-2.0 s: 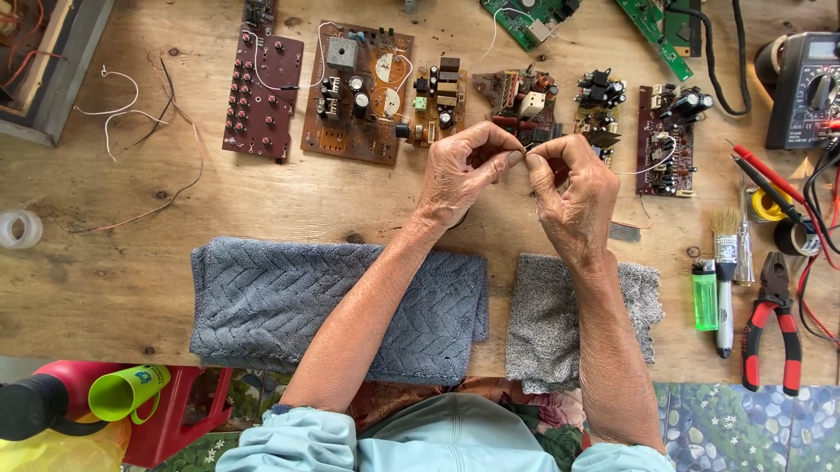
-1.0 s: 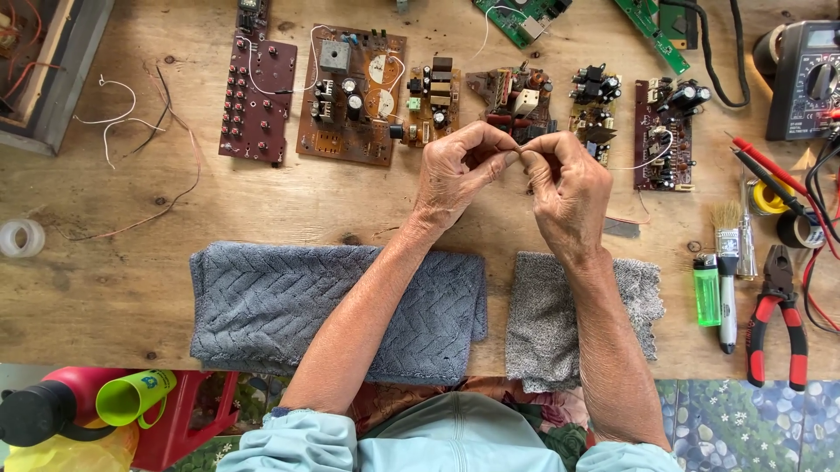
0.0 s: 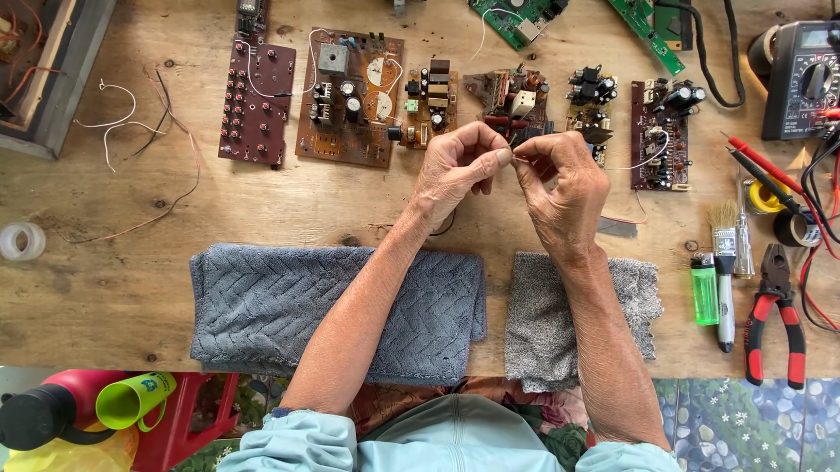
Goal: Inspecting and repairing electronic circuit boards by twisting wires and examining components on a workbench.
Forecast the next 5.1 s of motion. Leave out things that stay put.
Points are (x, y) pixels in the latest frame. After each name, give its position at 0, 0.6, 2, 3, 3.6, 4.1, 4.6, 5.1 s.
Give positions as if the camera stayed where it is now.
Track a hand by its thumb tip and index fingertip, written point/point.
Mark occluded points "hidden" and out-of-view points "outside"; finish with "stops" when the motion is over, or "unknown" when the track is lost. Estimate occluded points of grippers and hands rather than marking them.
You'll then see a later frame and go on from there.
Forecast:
thin dark wire with stripped ends: (513, 156) (510, 155) (513, 151) (502, 152) (384, 228) (425, 195) (537, 153) (540, 154)
left hand: (512, 155)/(507, 155) (508, 154)/(504, 155) (512, 152)/(510, 149) (500, 153)/(498, 149) (382, 232)/(378, 227) (422, 196)/(418, 189) (538, 155)/(535, 150) (538, 156)/(533, 150)
right hand: (510, 149)/(522, 151) (508, 152)/(515, 150) (521, 144)/(525, 153) (507, 149)/(511, 155) (383, 225)/(390, 230) (435, 195)/(434, 197) (544, 153)/(546, 161) (551, 148)/(554, 138)

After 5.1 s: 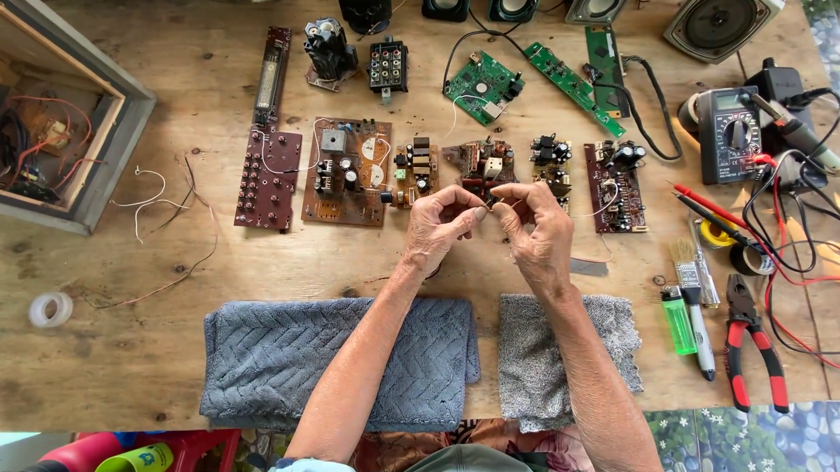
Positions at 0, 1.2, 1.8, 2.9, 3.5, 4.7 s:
left hand: (487, 209)/(483, 204) (497, 224)/(491, 220) (497, 226)/(491, 222) (492, 218)/(490, 216) (495, 222)/(493, 221) (494, 214)/(492, 212)
right hand: (493, 202)/(495, 194) (487, 212)/(490, 207) (489, 212)/(493, 210) (494, 205)/(494, 198) (488, 207)/(499, 214) (508, 190)/(510, 200)

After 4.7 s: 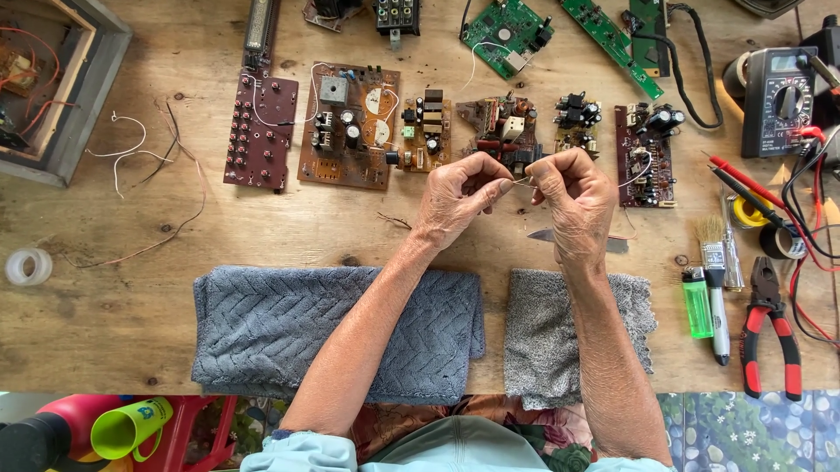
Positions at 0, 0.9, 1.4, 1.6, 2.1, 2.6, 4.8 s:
thin dark wire with stripped ends: (516, 181) (507, 168) stops
left hand: (513, 183)/(511, 180) (502, 170)/(501, 168) stops
right hand: (532, 156)/(532, 168) (525, 163)/(524, 163) (542, 158)/(527, 151) (521, 164)/(518, 155) (517, 167)/(522, 167) (513, 166)/(520, 161) (520, 163)/(523, 168)

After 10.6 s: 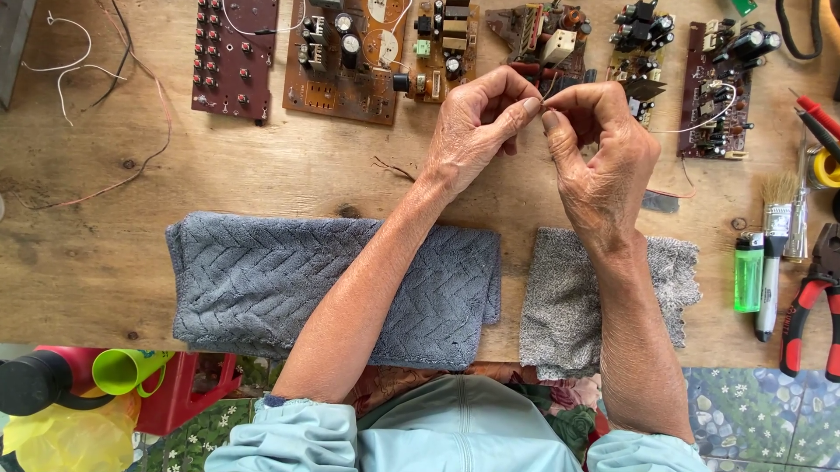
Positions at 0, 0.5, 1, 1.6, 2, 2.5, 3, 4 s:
right hand: (549, 108)/(552, 111) (546, 106)/(551, 111) (539, 112)/(547, 111) (536, 117)/(548, 110) (543, 108)/(551, 111) (566, 101)/(561, 103) (574, 95)/(571, 105) (573, 92)/(567, 103)

